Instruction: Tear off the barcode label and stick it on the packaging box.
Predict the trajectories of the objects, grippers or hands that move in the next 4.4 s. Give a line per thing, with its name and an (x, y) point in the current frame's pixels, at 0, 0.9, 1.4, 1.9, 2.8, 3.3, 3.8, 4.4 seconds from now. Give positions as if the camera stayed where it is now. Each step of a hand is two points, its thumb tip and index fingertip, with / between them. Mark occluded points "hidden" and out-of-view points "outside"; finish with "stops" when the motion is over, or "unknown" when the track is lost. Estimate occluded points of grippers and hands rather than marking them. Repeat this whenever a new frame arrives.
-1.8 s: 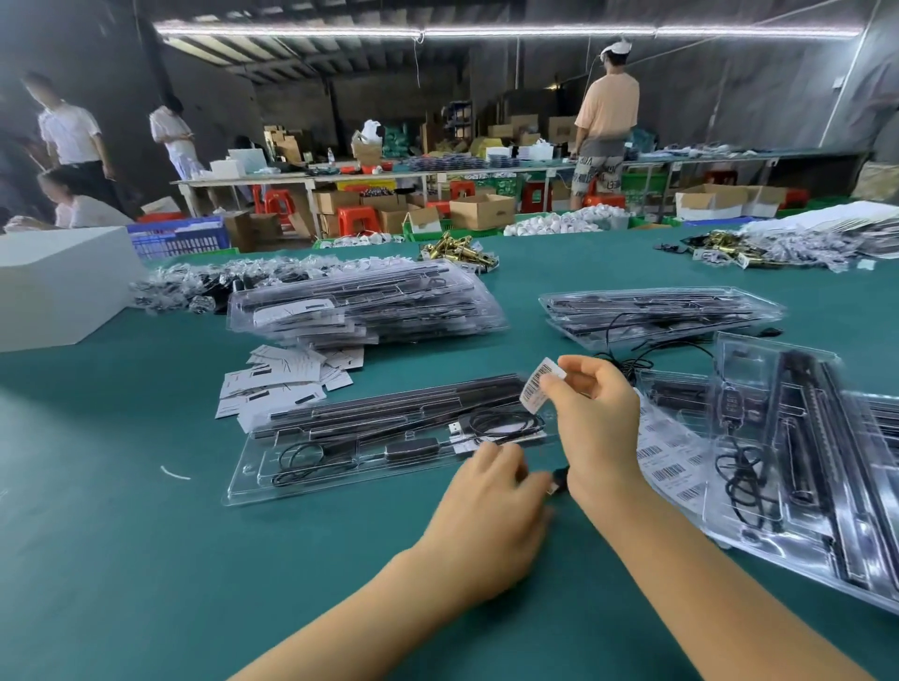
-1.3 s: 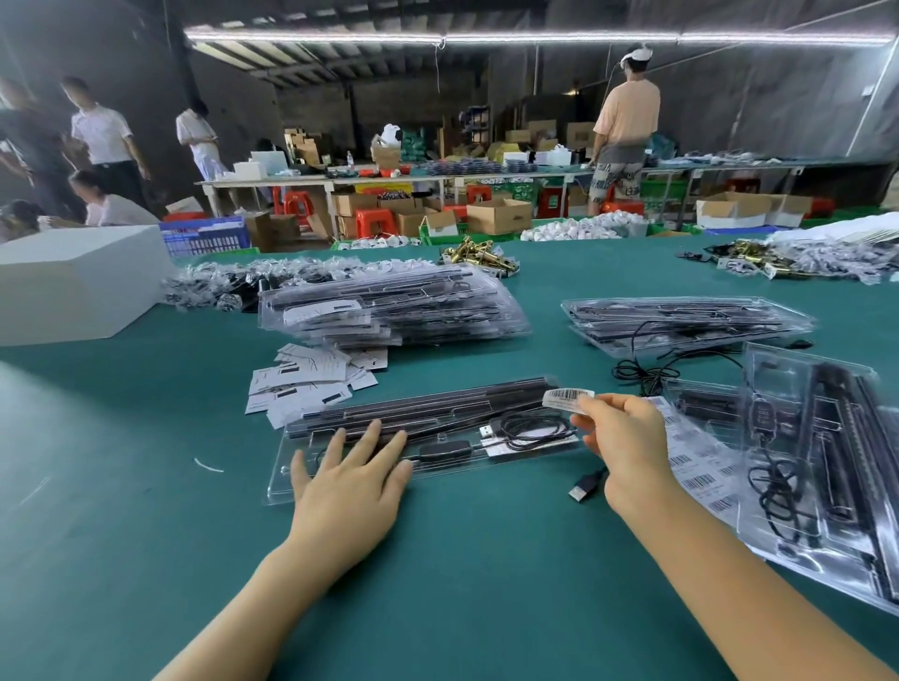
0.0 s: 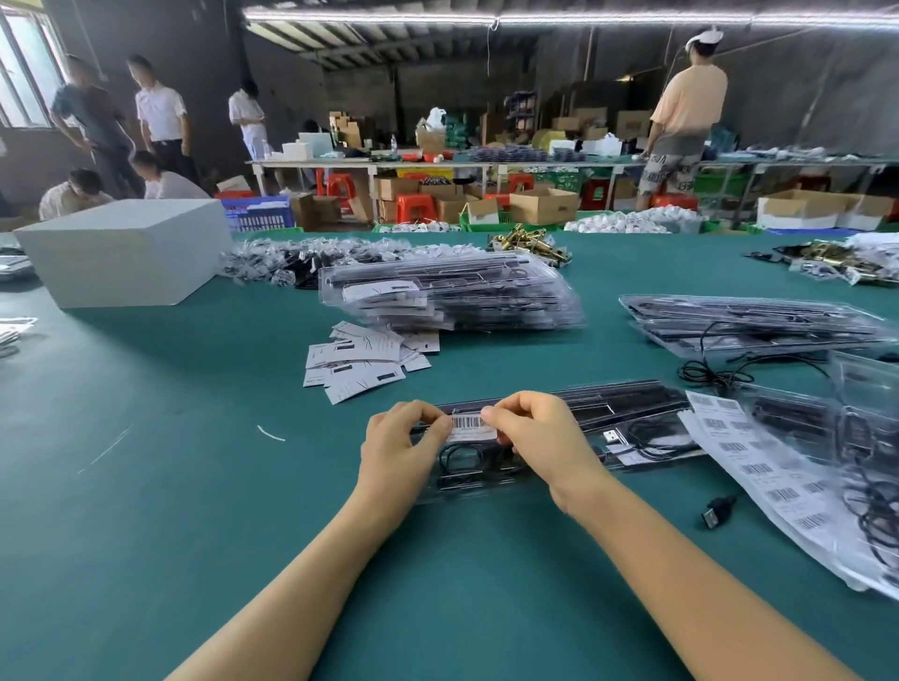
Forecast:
small barcode sticker: (471, 427) (474, 452) (473, 454) (472, 456) (468, 456) (469, 454) (449, 427) hidden
clear plastic blister package with black parts and white card: (555, 434) (555, 434) (555, 434) (555, 434) (556, 433) (546, 440) (528, 420) (627, 205)
left hand: (445, 416)/(449, 428) (438, 429)/(439, 443) (441, 437)/(437, 451) (441, 440)/(429, 442) (431, 426)/(425, 401) (397, 432)/(417, 412) (383, 405)/(382, 390) (392, 383)/(419, 384)
right hand: (482, 407)/(483, 419) (488, 430)/(500, 441) (485, 435)/(496, 441) (487, 437)/(493, 429) (496, 425)/(493, 408) (509, 415)/(523, 404) (436, 480)/(463, 394) (618, 281)/(628, 264)

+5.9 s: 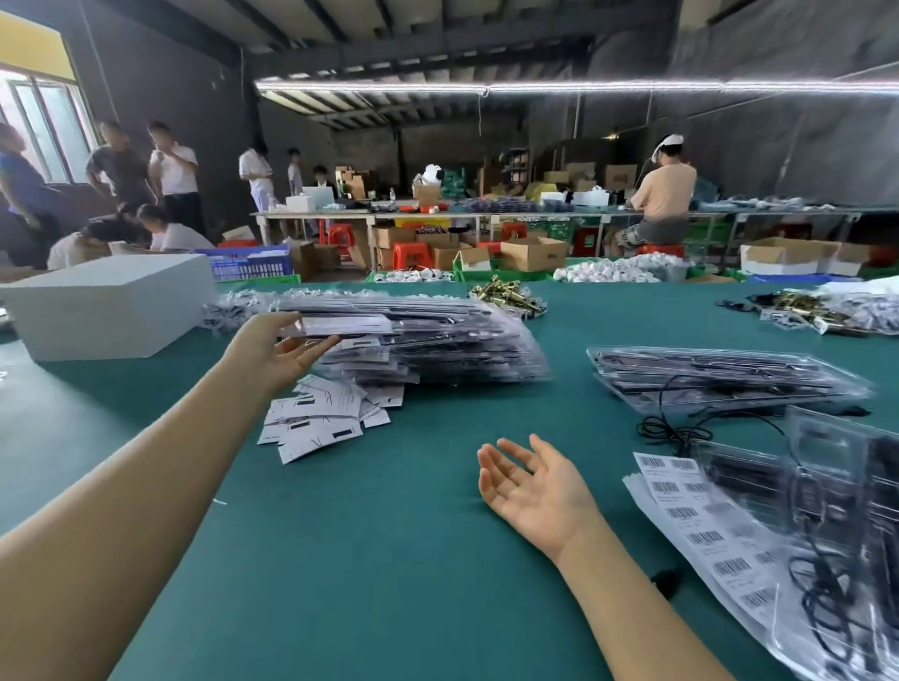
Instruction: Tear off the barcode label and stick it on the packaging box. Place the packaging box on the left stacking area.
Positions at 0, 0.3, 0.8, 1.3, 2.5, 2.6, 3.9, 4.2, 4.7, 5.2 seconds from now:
clear plastic blister package with black parts and white card: (407, 317) (402, 319) (387, 326) stops
clear plastic blister package with black parts: (847, 534) (847, 534) (847, 534) (847, 534) (826, 543) (769, 518) (508, 415) (476, 425) (401, 416) (384, 485)
black USB cable: (826, 597) (826, 597) (826, 597) (826, 597) (736, 537) (689, 511) (396, 384) (373, 386) (338, 381) (510, 457)
left hand: (305, 320)/(301, 316) (300, 344)/(290, 317) (356, 412)/(348, 408) (433, 492)/(435, 464) (417, 495)/(429, 478) (415, 493)/(429, 479) (369, 459)/(377, 447) (332, 438)/(340, 436) (390, 445)/(390, 432) (334, 421)/(356, 430)
right hand: (522, 435)/(495, 444) (512, 440)/(491, 446) (512, 440)/(494, 446) (486, 454)/(480, 461) (791, 461)/outside (791, 466)/outside (542, 457)/(539, 456) (603, 434)/(589, 446) (545, 445)/(513, 427) (546, 439)/(540, 458)

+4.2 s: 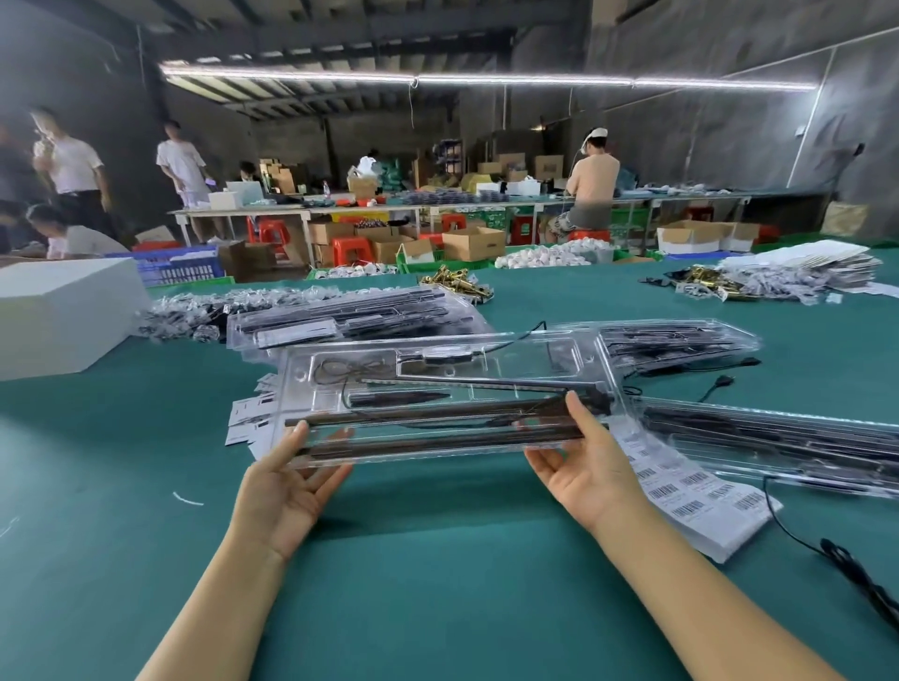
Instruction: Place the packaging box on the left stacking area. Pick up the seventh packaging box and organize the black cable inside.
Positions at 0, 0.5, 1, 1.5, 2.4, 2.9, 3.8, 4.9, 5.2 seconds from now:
clear plastic blister package with black parts: (447, 397) (379, 395) (368, 460) (409, 472) (378, 522) (384, 532) stops
black USB cable: (351, 369) (317, 367) (481, 421) (497, 501) (507, 422) (470, 444) (459, 461) (450, 481) (431, 473)
left hand: (309, 426)/(318, 423) (369, 424)/(364, 416) (313, 407)/(333, 415) (357, 430)/(378, 427) (362, 459)/(359, 449) (455, 432)/(475, 453) (447, 468)/(459, 476) (449, 458)/(456, 445) (427, 446)/(434, 440)
right hand: (556, 394)/(545, 407) (509, 407)/(479, 396) (511, 400)/(506, 419) (467, 446)/(457, 451) (498, 423)/(522, 404) (495, 426)/(481, 423) (471, 453)/(480, 460) (443, 472)/(426, 489) (432, 484)/(433, 478)

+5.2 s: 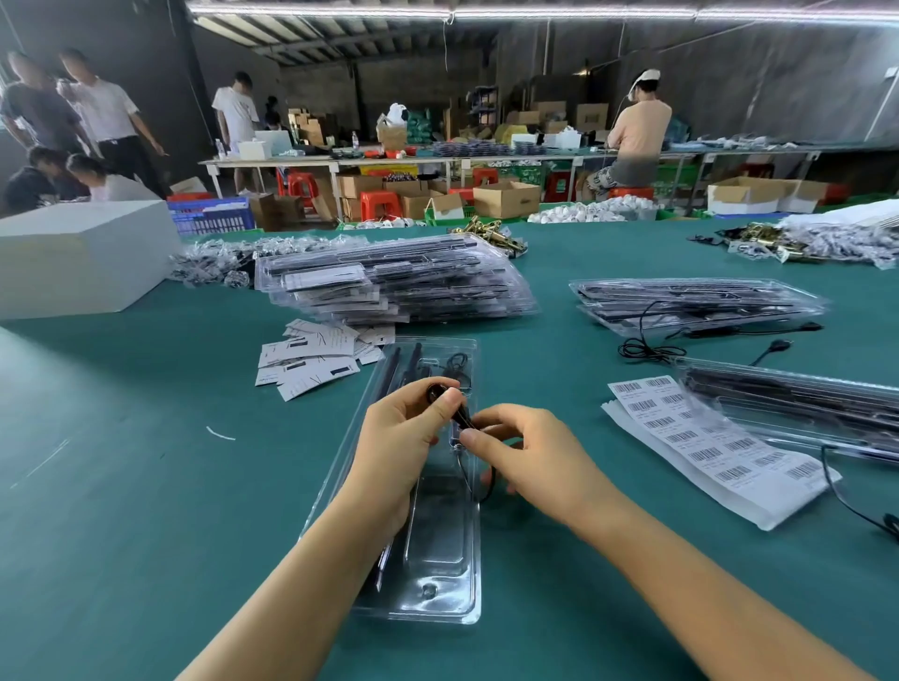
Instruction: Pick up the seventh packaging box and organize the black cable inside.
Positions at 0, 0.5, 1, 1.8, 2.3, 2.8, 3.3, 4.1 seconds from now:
black USB cable: (461, 418) (483, 441) (480, 442) (465, 454) (481, 406) (462, 376) (461, 398) (457, 385)
left hand: (456, 392)/(464, 387) (452, 436)/(478, 424) (461, 429)/(461, 435) (451, 434)/(456, 454) (459, 404)/(463, 373) (454, 375)/(474, 387) (461, 383)/(476, 376) (472, 399)/(490, 396)
right hand: (460, 431)/(461, 426) (466, 441)/(467, 443) (476, 454)/(481, 442) (480, 471)/(478, 460) (507, 400)/(500, 396) (523, 367)/(514, 366) (503, 382)/(489, 367) (478, 416)/(452, 361)

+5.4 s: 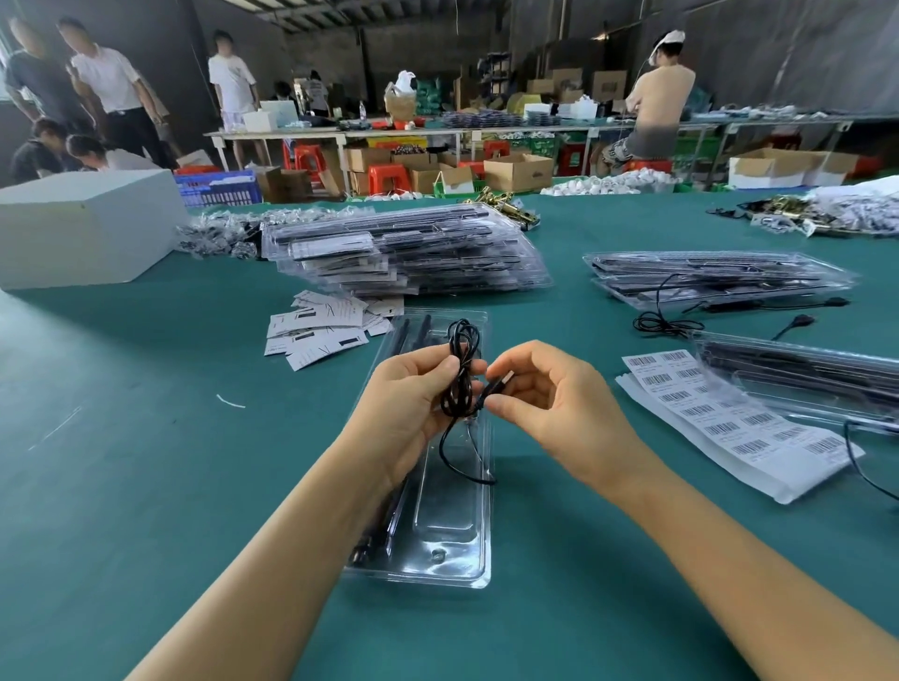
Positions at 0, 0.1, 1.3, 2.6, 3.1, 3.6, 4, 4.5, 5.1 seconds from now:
black USB cable: (461, 372) (461, 374) (498, 383) (510, 421) (514, 417) (514, 412) (490, 429) (483, 438) (476, 460)
left hand: (457, 362)/(481, 362) (457, 363)/(481, 362) (503, 388)/(490, 385) (516, 458)/(441, 459) (490, 462)/(461, 471) (481, 432)/(462, 450) (468, 426)/(453, 445) stops
right hand: (484, 405)/(489, 381) (483, 406)/(486, 383) (498, 376)/(489, 391) (499, 420)/(504, 425) (502, 412)/(511, 417) (502, 406)/(515, 413) (483, 418)/(504, 416) (468, 421)/(498, 438) (462, 435)/(489, 434)

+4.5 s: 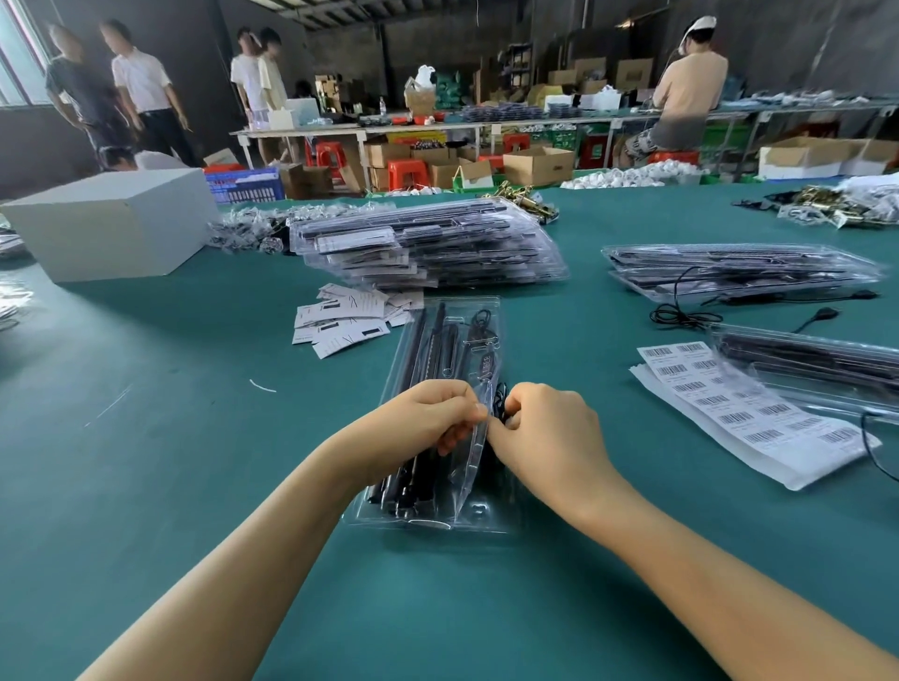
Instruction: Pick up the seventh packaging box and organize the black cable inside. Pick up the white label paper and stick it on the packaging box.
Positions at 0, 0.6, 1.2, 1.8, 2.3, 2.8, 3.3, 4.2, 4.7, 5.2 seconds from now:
clear plastic blister package with black parts: (442, 407) (444, 408) (444, 407) (446, 408) (473, 408) (518, 395) (485, 372) (532, 364) (540, 364) (540, 364)
black USB cable: (499, 421) (492, 442) (491, 447) (490, 458) (502, 466) (530, 457) (499, 410) hidden hidden hidden
white paper label card: hidden hidden hidden hidden hidden hidden hidden (346, 330) (357, 331) (456, 303)
left hand: (484, 410)/(469, 427) (484, 409)/(467, 427) (484, 405)/(469, 425) (485, 409)/(472, 425) (529, 431)/(510, 441) (564, 430)/(546, 431) (467, 448)/(471, 414) (386, 339)/(391, 340) (343, 339)/(344, 344) (432, 320)/(443, 335)
right hand: (485, 405)/(513, 422) (479, 418)/(505, 418) (464, 430)/(496, 409) (501, 419)/(490, 421) (544, 398)/(541, 393) (585, 405)/(557, 395) (521, 404)/(530, 392) (507, 390)/(519, 393) stops

